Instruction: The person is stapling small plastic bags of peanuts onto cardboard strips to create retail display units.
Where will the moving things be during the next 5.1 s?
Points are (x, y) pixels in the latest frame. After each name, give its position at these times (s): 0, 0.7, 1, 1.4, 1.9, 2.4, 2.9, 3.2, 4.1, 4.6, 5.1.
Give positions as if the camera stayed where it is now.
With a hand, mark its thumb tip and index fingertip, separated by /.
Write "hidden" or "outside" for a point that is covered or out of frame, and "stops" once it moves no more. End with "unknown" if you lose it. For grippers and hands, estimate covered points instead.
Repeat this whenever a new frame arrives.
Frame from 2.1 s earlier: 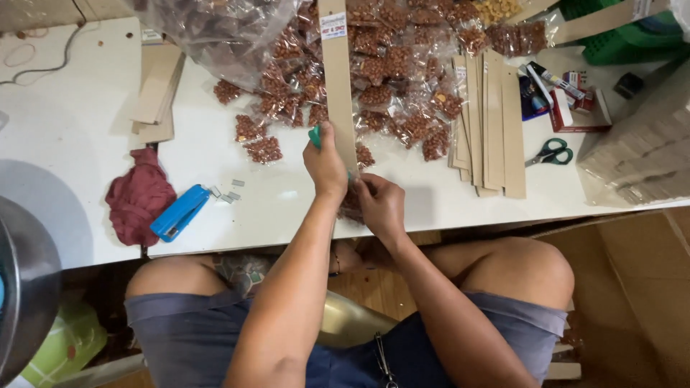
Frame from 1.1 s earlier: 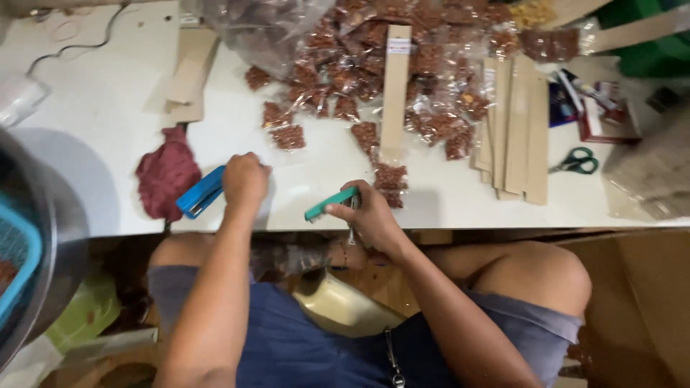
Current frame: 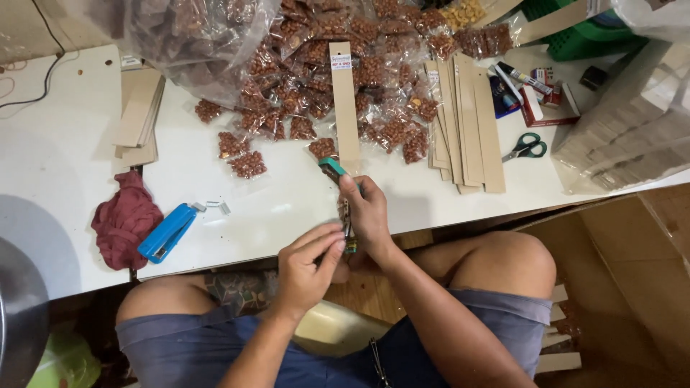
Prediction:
green stapler: (339, 183) (303, 230) (301, 165) (251, 181) (294, 176) (290, 157) (290, 154) (316, 148) (382, 153) (387, 143) (374, 127)
labeled cardboard strip: (345, 113) (345, 115) (320, 102) (336, 104) (339, 110) (306, 113) (328, 122) (338, 110) (426, 130) (432, 134) (415, 133)
small bag of peanuts: (352, 187) (350, 190) (338, 187) (293, 189) (332, 203) hidden hidden hidden hidden hidden hidden
left hand: (344, 238)/(347, 234) (321, 222)/(319, 221) (327, 175)/(311, 169) (283, 176)/(269, 173) (323, 185)/(307, 179) (298, 142)/(310, 155) (278, 177)/(288, 158) (332, 169)/(317, 146) (369, 151)/(370, 149) (382, 153)/(379, 143) (398, 152)/(387, 139)
right hand: (344, 175)/(343, 190) (351, 175)/(362, 171) (346, 173)/(349, 170) (344, 180)/(343, 168) (335, 183)/(337, 184) (327, 192)/(328, 191) (340, 161)/(336, 162) (347, 175)/(347, 177) (415, 173)/(412, 171) (433, 156)/(423, 158) (408, 168)/(404, 176)

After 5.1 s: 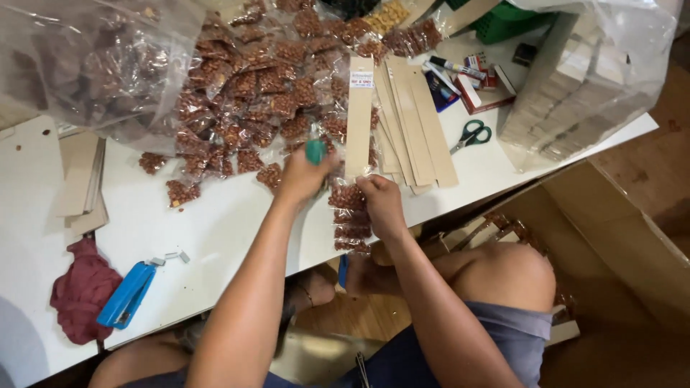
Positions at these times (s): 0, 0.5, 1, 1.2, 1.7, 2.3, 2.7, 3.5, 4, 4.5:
green stapler: (315, 152) (313, 146) (260, 165) (276, 167) (314, 185) (299, 150) (291, 162) (308, 154) (327, 131) (312, 117)
labeled cardboard strip: (357, 149) (345, 147) (344, 167) (342, 166) (345, 165) (327, 173) (335, 174) (353, 179) (342, 174) (349, 172)
small bag of peanuts: (270, 177) (270, 177) (288, 193) (293, 197) (334, 198) hidden hidden hidden hidden hidden
left hand: (342, 172)/(332, 160) (326, 136)/(332, 148) (276, 185)/(265, 181) (283, 185)/(274, 179) (335, 205)/(322, 186) (318, 155)/(311, 155) (323, 174)/(315, 179) (321, 170)/(311, 170) (333, 161)/(333, 142) (326, 106)/(332, 121)
right hand: (360, 182)/(358, 191) (353, 185)/(353, 193) (342, 185)/(340, 183) (351, 169)/(345, 180) (342, 177)/(340, 181) (329, 189)/(328, 186) (345, 150)/(335, 170) (356, 179)/(352, 177) (369, 136)/(346, 150) (350, 160)/(347, 162)

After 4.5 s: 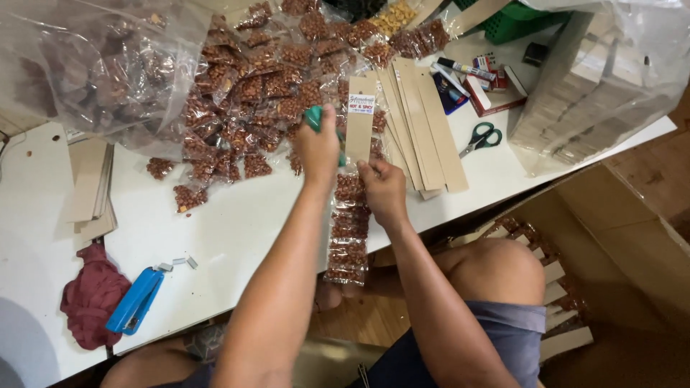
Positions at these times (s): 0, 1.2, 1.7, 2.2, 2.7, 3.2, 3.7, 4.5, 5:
green stapler: (316, 121) (298, 126) (292, 134) (296, 137) (312, 143) (313, 114) (339, 107) (311, 115) (326, 130)
labeled cardboard strip: (354, 176) (345, 190) (342, 199) (338, 199) (345, 196) (347, 199) (356, 204) stops
left hand: (330, 109)/(336, 124) (323, 120)/(318, 129) (300, 139)/(286, 133) (292, 155)/(294, 138) (337, 158)/(320, 142) (329, 108)/(330, 119) (345, 109)/(330, 101) (339, 151)/(329, 133) (350, 137)/(340, 138)
right hand: (355, 164)/(352, 166) (347, 163)/(347, 165) (346, 172)/(344, 169) (345, 160)/(339, 159) (354, 162)/(349, 166) (353, 162)/(353, 164) (366, 164)/(361, 162) (400, 136)/(362, 149) (363, 161)/(362, 165)

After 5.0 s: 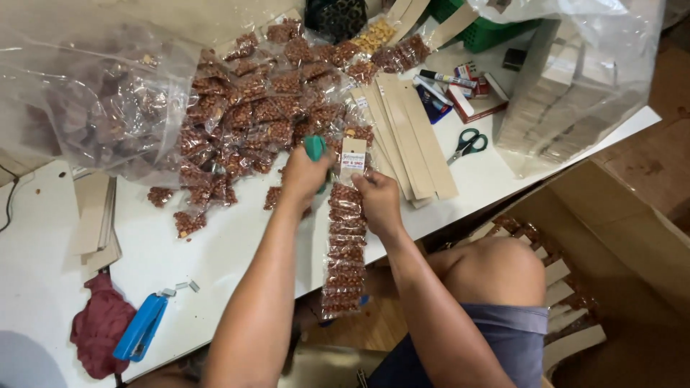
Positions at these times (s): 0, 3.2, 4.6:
green stapler: (315, 149) hidden (285, 209)
left hand: (338, 154)/(329, 154) (225, 262)/(236, 269) (305, 220)/(290, 208)
right hand: (352, 176)/(352, 179) (535, 366)/(532, 359) (319, 221)/(329, 194)

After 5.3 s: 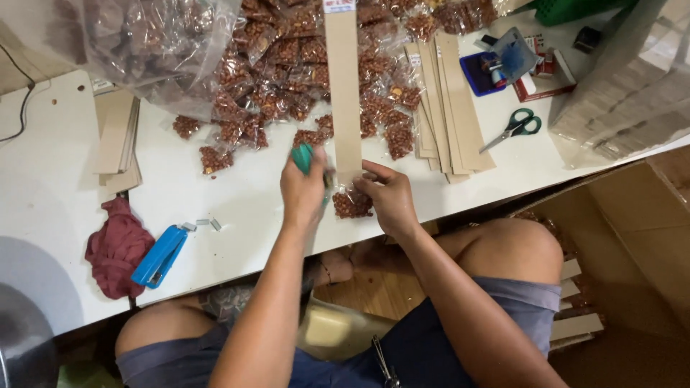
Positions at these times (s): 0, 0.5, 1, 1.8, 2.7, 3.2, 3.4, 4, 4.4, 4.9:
green stapler: (303, 158) (292, 137) (342, 188) (309, 143) (318, 142) (306, 154) (314, 150) (295, 146) (285, 191) (304, 169)
labeled cardboard strip: (345, 95) (363, 91) (362, 114) (328, 97) (337, 105) (342, 112) (337, 120) (320, 118) (346, 126) (335, 132)
small bag of peanuts: hidden hidden hidden hidden (319, 176) (310, 198) (293, 209) (293, 209) (306, 217) (334, 195)
left hand: (318, 152)/(320, 155) (306, 151)/(288, 145) (343, 184)/(349, 174) (318, 125)/(331, 136) (342, 161)/(317, 129) (337, 172)/(320, 158) (335, 169)/(323, 154) (302, 129)/(315, 148) (295, 216)/(285, 200) (340, 189)/(318, 174)
right hand: (354, 181)/(358, 164) (363, 178)/(362, 166) (378, 161)/(363, 175) (346, 180)/(345, 179) (344, 171)/(347, 168) (354, 165)/(348, 169) (343, 173)/(344, 172) (336, 187)/(334, 185) (348, 182)/(349, 171) (346, 176)/(346, 181)

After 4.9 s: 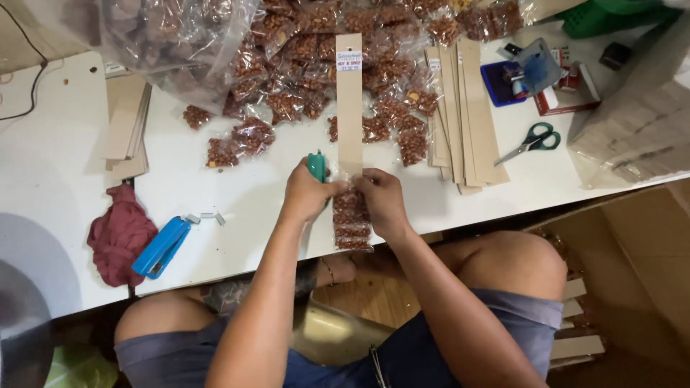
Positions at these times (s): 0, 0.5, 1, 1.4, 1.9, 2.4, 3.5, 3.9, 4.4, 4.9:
green stapler: (316, 167) (307, 141) (289, 146) (312, 152) (309, 129) (264, 162) (313, 135) (322, 119) (254, 136) (304, 118)
labeled cardboard strip: (350, 131) (330, 133) (349, 141) (355, 138) (342, 137) (354, 148) (359, 151) (351, 152) (355, 166) (356, 160)
small bag of peanuts: (222, 152) (222, 152) (222, 152) (222, 152) (222, 152) (222, 152) (222, 152) (222, 152) (288, 137) (351, 168)
left hand: (351, 191)/(330, 174) (319, 124)/(332, 141) (309, 152)/(315, 127) (338, 161)/(325, 155) (319, 110)/(332, 126) (256, 168)/(252, 157) (338, 149)/(331, 144) (339, 107)/(351, 120) (304, 140)/(287, 126) (317, 102)/(323, 121)
right hand: (358, 177)/(358, 182) (346, 183)/(345, 182) (387, 142)/(356, 164) (359, 171)/(358, 175) (348, 173)/(349, 174) (355, 170)/(355, 168) (359, 166)/(361, 177) (356, 171)/(354, 175) (370, 138)/(356, 156) (359, 154)/(373, 175)

